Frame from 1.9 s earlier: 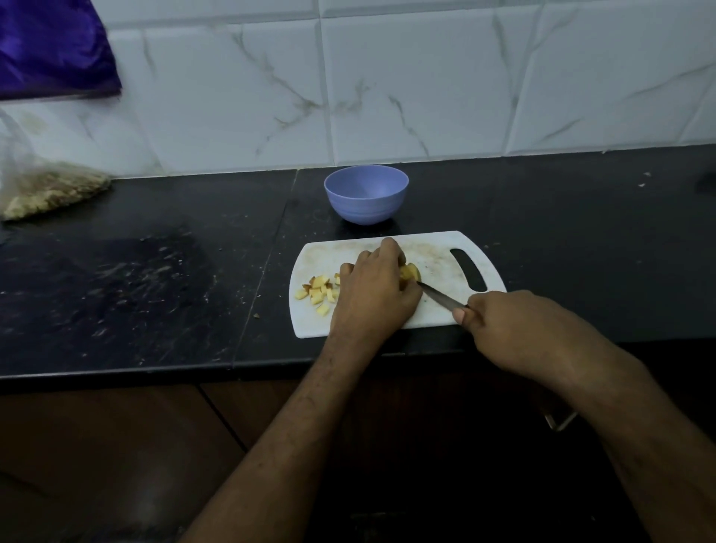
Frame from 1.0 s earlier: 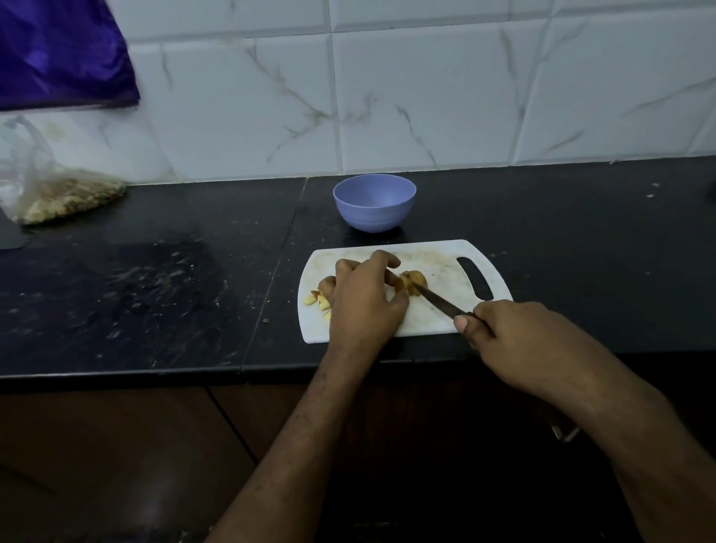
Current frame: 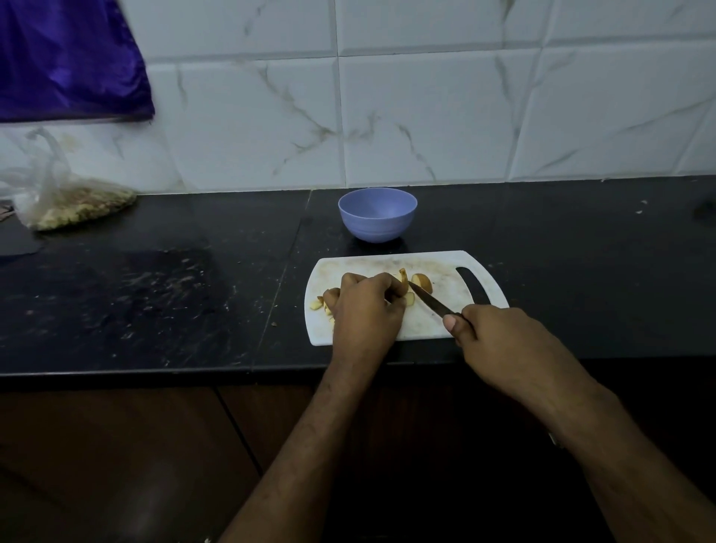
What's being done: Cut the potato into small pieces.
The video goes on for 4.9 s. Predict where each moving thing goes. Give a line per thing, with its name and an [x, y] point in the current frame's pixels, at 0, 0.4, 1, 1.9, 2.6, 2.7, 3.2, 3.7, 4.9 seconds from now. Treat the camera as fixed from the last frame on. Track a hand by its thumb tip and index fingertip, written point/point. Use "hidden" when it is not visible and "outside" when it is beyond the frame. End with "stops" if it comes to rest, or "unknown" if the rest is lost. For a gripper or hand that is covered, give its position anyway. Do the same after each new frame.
small knife with black handle: [445, 312] [434, 316] [448, 328] [455, 315] stops
thin potato slice: [404, 277] [404, 277] [404, 277] [404, 277] [404, 279] [404, 277] [416, 302] stops
left hand: [404, 291]/[403, 283] [401, 293]/[403, 286] [398, 304]/[411, 277] [398, 290]/[392, 278] [406, 280]/[405, 259] [408, 279]/[408, 259] [422, 300]/[410, 289] [420, 304]/[419, 287] [419, 305]/[414, 291]
right hand: [443, 311]/[463, 337] [429, 319]/[441, 330] [445, 328]/[466, 343] [454, 314]/[471, 332] [452, 312]/[470, 335] [454, 312]/[471, 333] [455, 310]/[472, 329] [453, 315]/[472, 334] [450, 315]/[474, 337]

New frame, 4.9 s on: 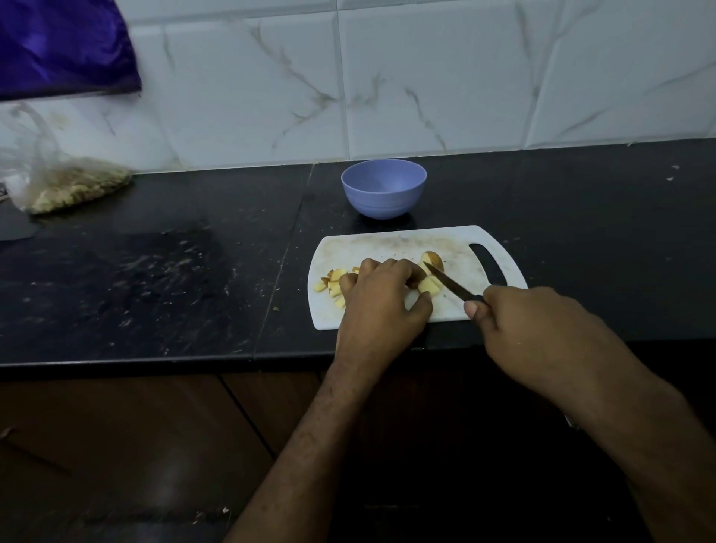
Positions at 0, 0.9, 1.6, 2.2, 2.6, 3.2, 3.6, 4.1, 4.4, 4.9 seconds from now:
small knife with black handle: [467, 296] [468, 320] [465, 317] [472, 313] [457, 317] [455, 324] [459, 325] [484, 323] [491, 301] [477, 315]
left hand: [430, 287]/[425, 271] [430, 289]/[423, 263] [411, 294]/[419, 286] [420, 290]/[417, 284] [420, 290]/[419, 283] [420, 293]/[417, 288] [418, 297]/[424, 270] [408, 281]/[399, 277] [424, 289]/[431, 257] [434, 283]/[429, 272]
right hand: [465, 298]/[491, 321] [470, 324]/[489, 342] [464, 313]/[488, 335] [471, 311]/[497, 337] [454, 311]/[475, 334] [452, 327]/[464, 336] [458, 325]/[471, 331] [487, 319]/[510, 339] [493, 298]/[519, 326] [480, 312]/[504, 333]

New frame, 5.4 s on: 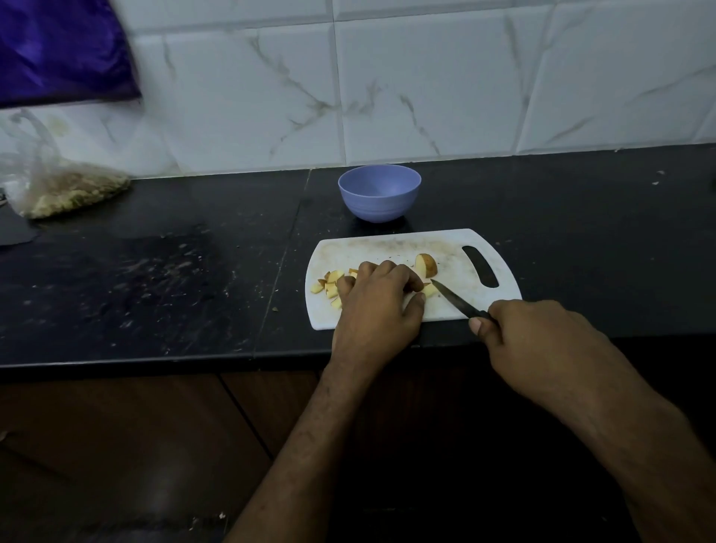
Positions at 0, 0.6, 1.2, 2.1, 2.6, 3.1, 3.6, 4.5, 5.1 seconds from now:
small knife with black handle: [472, 312] [465, 322] [483, 329] [459, 314] [461, 316] [483, 317] [471, 314] [478, 269] [466, 264]
potato chunk with brown skin: [426, 265] [426, 265] [426, 265] [426, 265] [426, 265] [426, 265] [426, 265] [430, 265] [411, 250]
left hand: [424, 289]/[422, 281] [426, 291]/[428, 283] [435, 301]/[443, 282] [426, 279]/[422, 276] [407, 285]/[414, 264] [423, 284]/[423, 285] [442, 289]/[430, 276] [433, 262]/[430, 245] [418, 248]/[410, 231]
right hand: [469, 308]/[495, 333] [462, 326]/[480, 344] [480, 330]/[505, 349] [459, 313]/[474, 330] [459, 322]/[472, 333] [486, 316]/[507, 332] [478, 306]/[496, 325] [479, 271]/[491, 290] [470, 268]/[480, 281]

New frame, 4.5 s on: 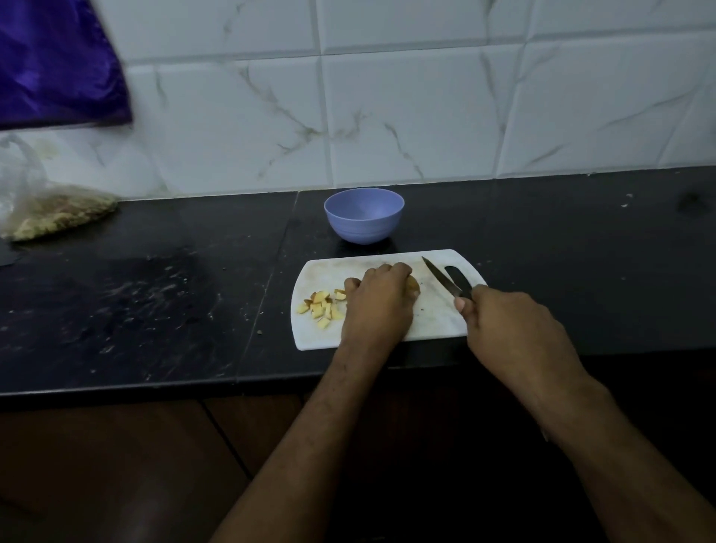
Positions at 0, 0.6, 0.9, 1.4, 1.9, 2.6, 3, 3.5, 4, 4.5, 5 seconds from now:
small knife with black handle: [456, 291] [446, 286] [448, 286] [447, 286] [450, 321] [451, 336] [457, 334] [434, 328] [431, 335] [441, 345] [444, 336]
potato chunk with brown skin: [412, 287] [393, 272] [399, 278] [408, 288] stops
thin potato slice: hidden [412, 288] [413, 297] [414, 312] [413, 310] [408, 311] [411, 312] [406, 312] [411, 311] [399, 312] [398, 314]
left hand: [415, 284]/[411, 267] [399, 270]/[392, 254] [437, 294]/[421, 296] [429, 310]/[423, 295] [417, 309]/[414, 296] [417, 308]/[422, 294] [416, 313]/[410, 282] [408, 313]/[403, 281] [410, 312]/[404, 281] [405, 312]/[405, 284] [408, 312]/[421, 300]
right hand: [457, 293]/[470, 311] [449, 290]/[460, 302] [449, 289]/[459, 297] [449, 290]/[459, 297] [455, 319]/[475, 350] [452, 338]/[471, 357] [461, 333]/[484, 356] [436, 326]/[456, 346] [431, 341]/[444, 351] [442, 349]/[457, 366] [443, 334]/[460, 345]

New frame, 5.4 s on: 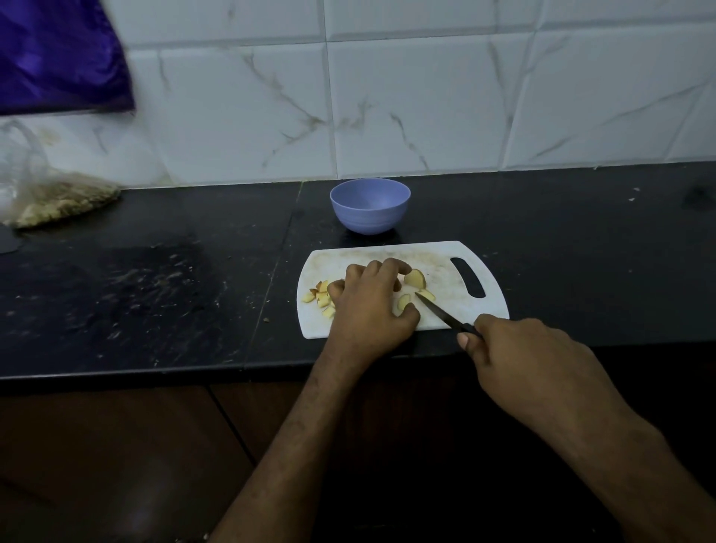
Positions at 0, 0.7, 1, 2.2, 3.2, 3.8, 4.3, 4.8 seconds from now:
small knife with black handle: [456, 325] [438, 324] [444, 327] [457, 328] [462, 322] [462, 331] [472, 333] [467, 328]
left hand: [414, 299]/[410, 266] [406, 299]/[396, 267] [387, 294]/[389, 263] [411, 292]/[420, 278] [428, 301]/[419, 294] [415, 302]/[421, 278] [413, 296]/[408, 287] [424, 292]/[418, 282]
right hand: [456, 321]/[478, 340] [436, 324]/[453, 340] [444, 333]/[456, 344] [456, 330]/[480, 351] [463, 321]/[492, 352] [462, 333]/[483, 353] [475, 331]/[503, 357] [466, 327]/[491, 348]

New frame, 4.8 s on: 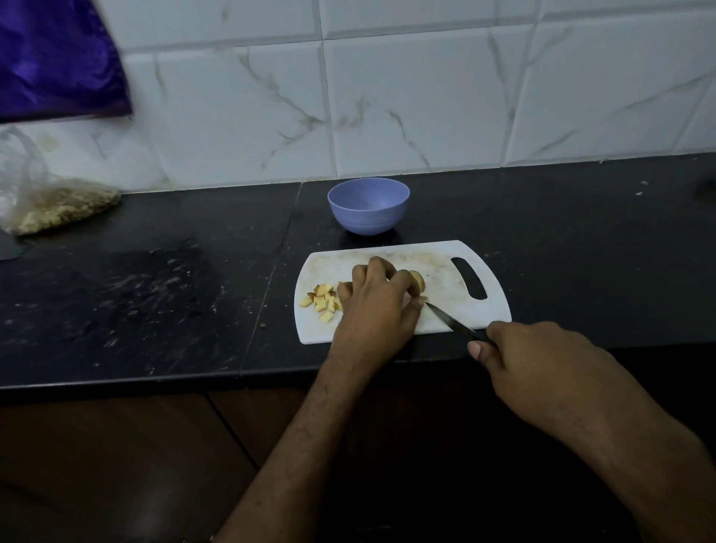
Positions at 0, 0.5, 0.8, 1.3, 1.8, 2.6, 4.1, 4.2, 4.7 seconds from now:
small knife with black handle: [467, 333] [448, 319] [444, 321] [452, 334] [468, 326] [462, 314] [453, 319] [445, 317] [442, 335]
left hand: [422, 295]/[417, 285] [413, 292]/[408, 286] [411, 290]/[403, 287] [417, 299]/[430, 294] [421, 294]/[420, 258] [431, 296]/[415, 286] [412, 301]/[410, 288] [410, 300]/[410, 288] [411, 297]/[407, 282]
right hand: [465, 331]/[491, 353] [447, 318]/[466, 335] [441, 325]/[459, 349] [451, 335]/[464, 345] [468, 320]/[496, 345] [464, 308]/[485, 328] [454, 317]/[476, 344] [445, 315]/[462, 337] [445, 341]/[456, 356]

